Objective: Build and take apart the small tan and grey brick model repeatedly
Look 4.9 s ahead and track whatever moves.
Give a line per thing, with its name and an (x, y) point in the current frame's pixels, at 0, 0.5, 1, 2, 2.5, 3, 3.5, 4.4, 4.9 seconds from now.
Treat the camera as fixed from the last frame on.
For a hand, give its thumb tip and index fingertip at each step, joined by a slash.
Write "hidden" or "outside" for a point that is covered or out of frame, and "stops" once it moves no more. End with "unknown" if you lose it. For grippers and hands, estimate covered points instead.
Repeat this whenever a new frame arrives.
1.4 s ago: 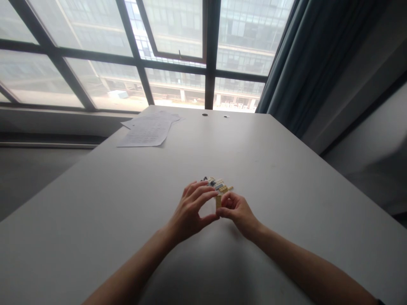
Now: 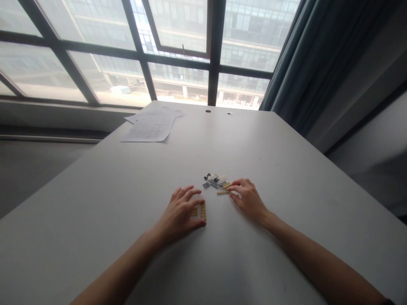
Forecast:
thin tan strip: (223, 193) (221, 192) (214, 198) (209, 209) (217, 213) (212, 212) (207, 212) stops
left hand: (202, 222)/(205, 203) (206, 214)/(204, 194) (213, 206)/(214, 194) (207, 208)/(212, 201) (201, 219)/(205, 206) (205, 229)/(211, 212) (204, 219)/(204, 206) (193, 218)/(193, 207) (194, 214)/(193, 210)
right hand: (232, 194)/(227, 191) (226, 192)/(224, 193) (215, 204)/(217, 187) (207, 219)/(210, 199) (221, 218)/(216, 205) (216, 218)/(213, 206) (211, 220)/(209, 205) (210, 222)/(208, 198) (211, 221)/(209, 200)

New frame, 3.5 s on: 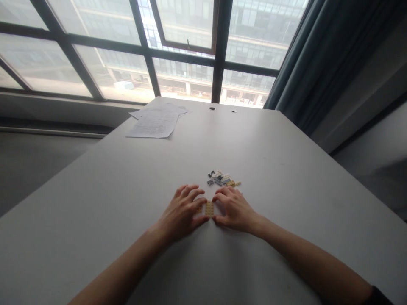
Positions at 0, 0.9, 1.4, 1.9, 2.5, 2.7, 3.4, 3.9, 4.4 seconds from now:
left hand: (208, 216)/(209, 203) (197, 215)/(198, 204) (198, 211)/(198, 207) (197, 210)/(197, 205) (194, 210)/(196, 206) (195, 210)/(196, 206) (196, 212)/(197, 203) (190, 203)/(192, 204) (191, 202)/(192, 205)
right hand: (215, 218)/(213, 202) (214, 220)/(213, 196) (216, 219)/(214, 197) (218, 211)/(216, 194) (205, 231)/(203, 208) (202, 232)/(201, 211) (206, 221)/(204, 204) (238, 180)/(237, 180) (238, 179)/(236, 180)

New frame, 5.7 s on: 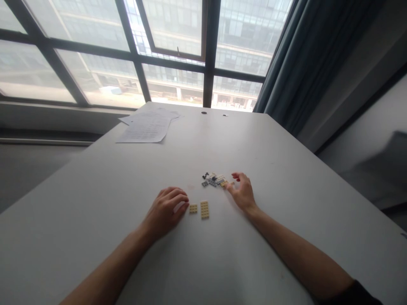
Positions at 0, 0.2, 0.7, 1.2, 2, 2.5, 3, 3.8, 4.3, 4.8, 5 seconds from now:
thin tan strip: (231, 183) (231, 183) (221, 190) (208, 199) (203, 203) (199, 203) (205, 203) (208, 209) stops
left hand: (186, 204)/(188, 205) (186, 203)/(189, 201) (186, 203)/(189, 200) (206, 203)/(208, 198) (199, 201)/(198, 201) (200, 200)/(197, 195) (199, 206)/(199, 196) (201, 217)/(202, 202) (201, 217)/(202, 202) (196, 205)/(197, 193) (195, 204)/(196, 194)
right hand: (228, 184)/(232, 176) (232, 187)/(232, 176) (228, 186)/(230, 177) (209, 207)/(210, 191) (209, 210)/(206, 211) (205, 215)/(200, 207) (206, 213)/(206, 194) (209, 221)/(210, 203) (208, 221)/(209, 202) (229, 181)/(224, 176) (233, 177)/(222, 174)

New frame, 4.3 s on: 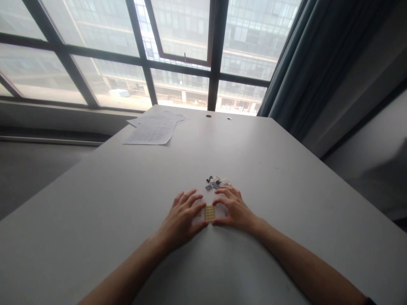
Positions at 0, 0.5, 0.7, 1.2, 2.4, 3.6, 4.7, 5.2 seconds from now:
left hand: (205, 221)/(207, 207) (201, 209)/(202, 196) (200, 208)/(201, 197) (197, 206)/(200, 198) (204, 212)/(204, 196) (202, 211)/(205, 199) (203, 212)/(206, 201) (203, 213)/(206, 202)
right hand: (212, 226)/(214, 207) (234, 185)/(228, 180) (237, 181)/(227, 178) (233, 182)/(231, 180) (209, 206)/(204, 210) (207, 211)/(209, 212) (205, 214)/(203, 205) (204, 216)/(204, 201)

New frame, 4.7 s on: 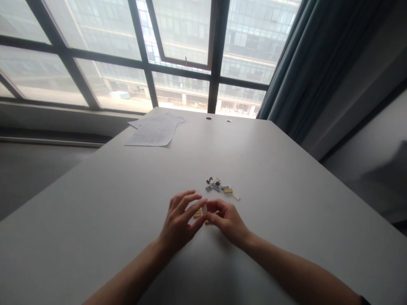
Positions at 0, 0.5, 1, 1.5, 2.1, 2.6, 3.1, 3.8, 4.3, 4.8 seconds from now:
small white plate: (205, 209) (207, 209) (212, 204) (219, 210) (228, 204) (230, 203) (231, 203) (233, 194) (234, 198) (231, 201)
left hand: (203, 213)/(206, 203) (203, 214)/(207, 203) (198, 210)/(203, 201) (203, 217)/(207, 214) (197, 208)/(200, 206) (197, 208)/(200, 206) (196, 208)/(199, 206) (197, 208)/(199, 205) (197, 207)/(199, 205) (196, 208)/(196, 209)
right hand: (205, 216)/(203, 207) (205, 217)/(204, 202) (209, 210)/(211, 200) (220, 217)/(219, 206) (230, 209)/(228, 200) (232, 208)/(230, 200) (233, 207)/(230, 199) (234, 200)/(233, 190) (236, 203)/(234, 193) (234, 206)/(233, 197)

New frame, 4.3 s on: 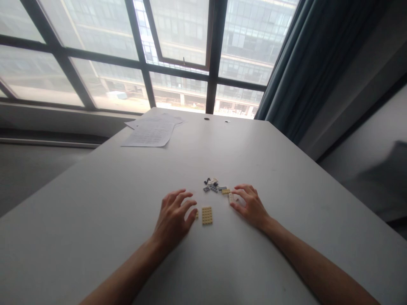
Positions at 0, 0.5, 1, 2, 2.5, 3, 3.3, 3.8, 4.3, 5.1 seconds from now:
thick tan brick: (225, 191) (225, 191) (225, 191) (225, 191) (225, 191) (224, 191) (215, 200) (203, 212) stops
left hand: (194, 208)/(197, 205) (194, 208)/(194, 209) (192, 204)/(189, 211) (188, 200)/(187, 205) (189, 201)/(187, 205) (191, 203)/(190, 206) (199, 212)/(202, 199) (201, 214)/(203, 207) (199, 215)/(202, 209) (202, 215)/(203, 206)
right hand: (233, 203)/(231, 193) (231, 206)/(230, 197) (229, 209)/(232, 202) (229, 206)/(230, 199) (229, 197)/(233, 191) (226, 193)/(226, 189) (218, 206)/(217, 195) (203, 220)/(203, 196) (202, 218)/(205, 199) (206, 211)/(206, 200)

